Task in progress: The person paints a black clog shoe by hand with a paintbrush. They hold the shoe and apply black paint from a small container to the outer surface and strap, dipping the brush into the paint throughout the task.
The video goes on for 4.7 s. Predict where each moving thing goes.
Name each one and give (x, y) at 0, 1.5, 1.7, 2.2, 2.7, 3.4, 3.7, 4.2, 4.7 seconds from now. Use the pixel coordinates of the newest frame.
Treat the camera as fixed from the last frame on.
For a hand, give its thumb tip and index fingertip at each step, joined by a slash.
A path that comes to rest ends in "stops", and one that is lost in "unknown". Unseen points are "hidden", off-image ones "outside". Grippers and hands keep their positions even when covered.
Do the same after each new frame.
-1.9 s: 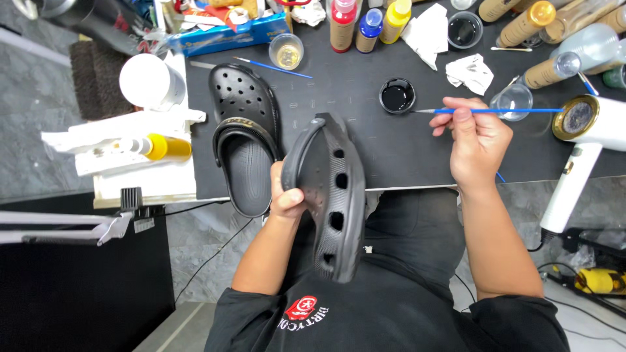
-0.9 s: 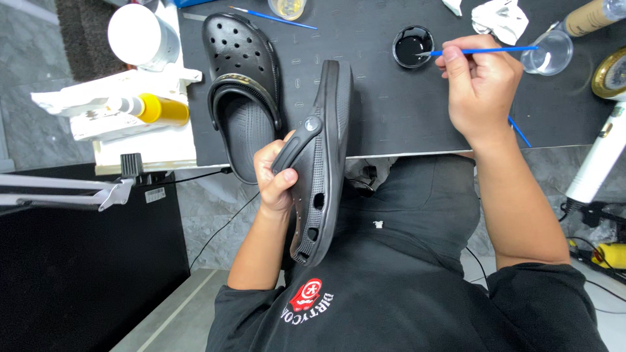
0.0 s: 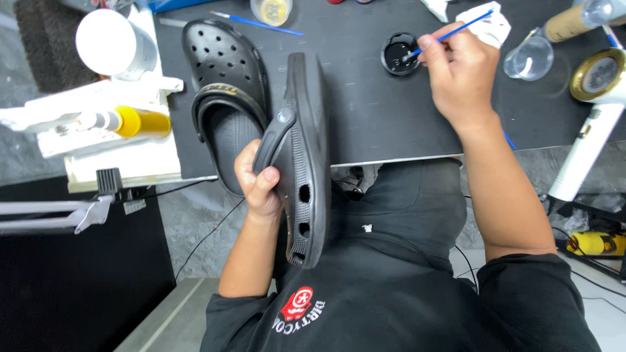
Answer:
black clog shoe: (300, 161) (325, 151) (326, 153) (328, 154) (328, 153) (326, 149) (324, 145) (320, 140) (318, 141)
blue paintbrush with dark bristles: (447, 36) (468, 281) (463, 290) (470, 287) (471, 300) (467, 307) (447, 323) (446, 330) (468, 338)
left hand: (271, 170)/(276, 160) (295, 138)/(294, 141) (299, 136)/(298, 137) (297, 147)/(292, 148) (294, 166)/(288, 161) (292, 164)/(282, 160) (289, 159)/(279, 156) (283, 153)/(275, 153) (282, 154)/(276, 150)
right hand: (427, 38)/(429, 46) (471, 298)/(466, 259) (455, 300)/(461, 265) (465, 299)/(465, 266) (460, 305)/(468, 281) (447, 308)/(459, 286) (425, 318)/(435, 296) (434, 331)/(440, 303) (442, 340)/(448, 310)

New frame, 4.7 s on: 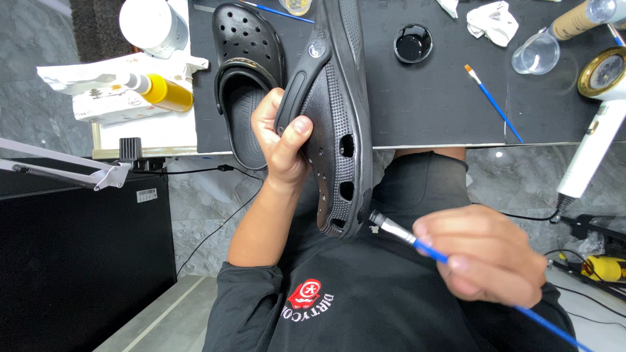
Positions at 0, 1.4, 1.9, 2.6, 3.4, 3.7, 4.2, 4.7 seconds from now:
black clog shoe: (335, 112) (336, 117) (337, 116) (338, 113) (336, 119) (339, 126) stops
blue paintbrush with dark bristles: (474, 277) (460, 297) (453, 296) (437, 298) (503, 232) (516, 231) (486, 273) (502, 248)
left hand: (302, 120)/(295, 122) (305, 134)/(291, 131) (306, 130)/(289, 132) (305, 127)/(292, 129) (306, 145)/(292, 140) (311, 156)/(296, 146) stops
right hand: (449, 280)/(455, 252) (430, 300)/(444, 271) (419, 304)/(433, 276) (404, 294)/(423, 273) (467, 227)/(456, 217) (485, 222)/(468, 212) (461, 251)/(468, 237) (464, 240)/(457, 221)

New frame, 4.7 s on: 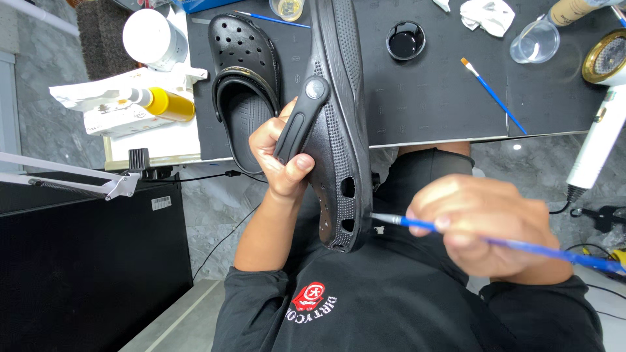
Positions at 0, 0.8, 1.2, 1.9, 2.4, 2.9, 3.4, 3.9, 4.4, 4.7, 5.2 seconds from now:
black clog shoe: (335, 127) (336, 130) (335, 127) (335, 130) (330, 123) (329, 119) (334, 116) (335, 117) stops
blue paintbrush with dark bristles: (492, 242) (492, 249) (473, 276) (507, 216) (476, 278) (479, 278) (481, 262) (463, 266) (452, 296) (431, 296) (426, 291)
left hand: (308, 158)/(294, 150) (310, 161)/(292, 153) (309, 160)/(292, 152) (310, 163)/(296, 154) (304, 157)/(291, 149) (302, 149)/(290, 144) (308, 137)/(292, 139) (312, 132)/(293, 138) (312, 121)/(295, 128) (312, 108)/(296, 122) (311, 96)/(299, 114)
right hand: (453, 234)/(448, 216) (449, 245)/(442, 226) (435, 236)/(447, 236) (468, 213)/(462, 190) (430, 249)/(443, 238) (426, 253)/(442, 237) (438, 252)/(447, 223) (432, 279)/(441, 239) (426, 309)/(434, 271) (403, 299)/(414, 270) (402, 292)/(415, 264)

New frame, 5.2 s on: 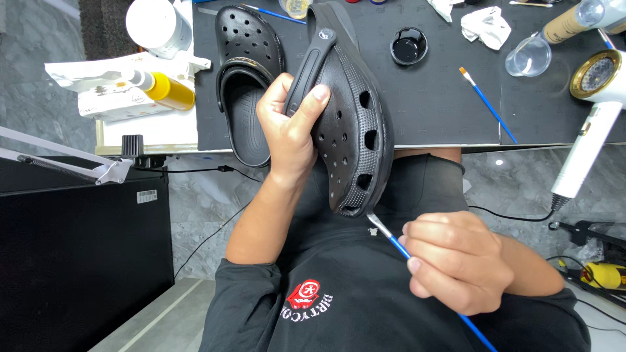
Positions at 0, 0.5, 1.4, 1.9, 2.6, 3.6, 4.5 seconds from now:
black clog shoe: (348, 111) (348, 114) (336, 110) (324, 94) (339, 104) (349, 110) (346, 110)
blue paintbrush with dark bristles: (433, 284) (441, 280) (463, 32) (443, 38) (513, 156) (488, 214) (505, 205)
left hand: (322, 90)/(308, 107) (320, 85)/(311, 101) (310, 85)/(301, 99) (288, 60)/(296, 59) (310, 68)/(314, 66) (321, 75)/(318, 82) (317, 78)/(318, 83)
right hand: (409, 284)/(422, 257) (418, 284)/(428, 255) (456, 29)/(452, 36) (433, 35)/(433, 42) (525, 165)/(514, 143) (483, 226)/(480, 192) (488, 213)/(488, 186)

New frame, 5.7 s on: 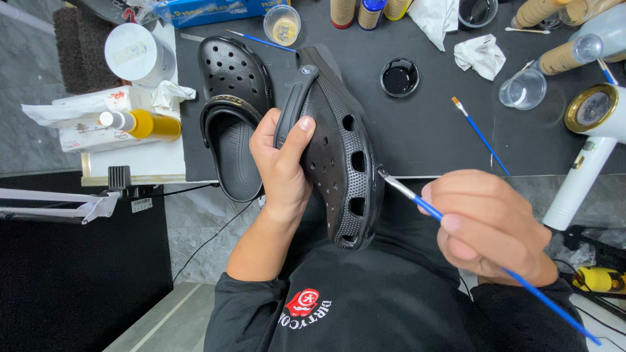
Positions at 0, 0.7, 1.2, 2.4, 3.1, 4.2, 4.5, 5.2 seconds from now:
blue paintbrush with dark bristles: (477, 248) (452, 289) (445, 291) (483, 275) (495, 243) (496, 264) (497, 252) (500, 253)
right hand: (451, 238)/(460, 215) (434, 312)/(444, 272) (427, 311)/(441, 276) (451, 263)/(454, 244) (481, 247)/(468, 217) (447, 242)/(465, 230) (462, 238)/(476, 225) (482, 268)/(476, 234)

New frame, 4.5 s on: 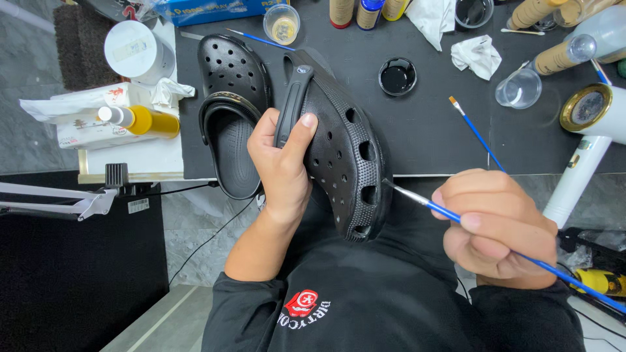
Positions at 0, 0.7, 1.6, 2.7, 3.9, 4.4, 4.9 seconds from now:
black clog shoe: (339, 145) (339, 147) (344, 153) (347, 154) (320, 120) (333, 106) (331, 122)
blue paintbrush with dark bristles: (494, 242) (497, 242) (504, 213) (517, 178) (428, 56) (443, 50) (521, 71)
left hand: (308, 118)/(300, 134) (309, 120)/(301, 136) (317, 126)/(309, 139) (320, 129)/(309, 144) (280, 101)/(297, 73) (305, 122)/(301, 83) (311, 129)/(303, 85)
right hand: (460, 229)/(473, 217) (479, 256)/(473, 225) (514, 222)/(485, 192) (511, 181)/(479, 170) (416, 50)/(417, 55) (427, 47)/(427, 53) (502, 62)/(487, 68)

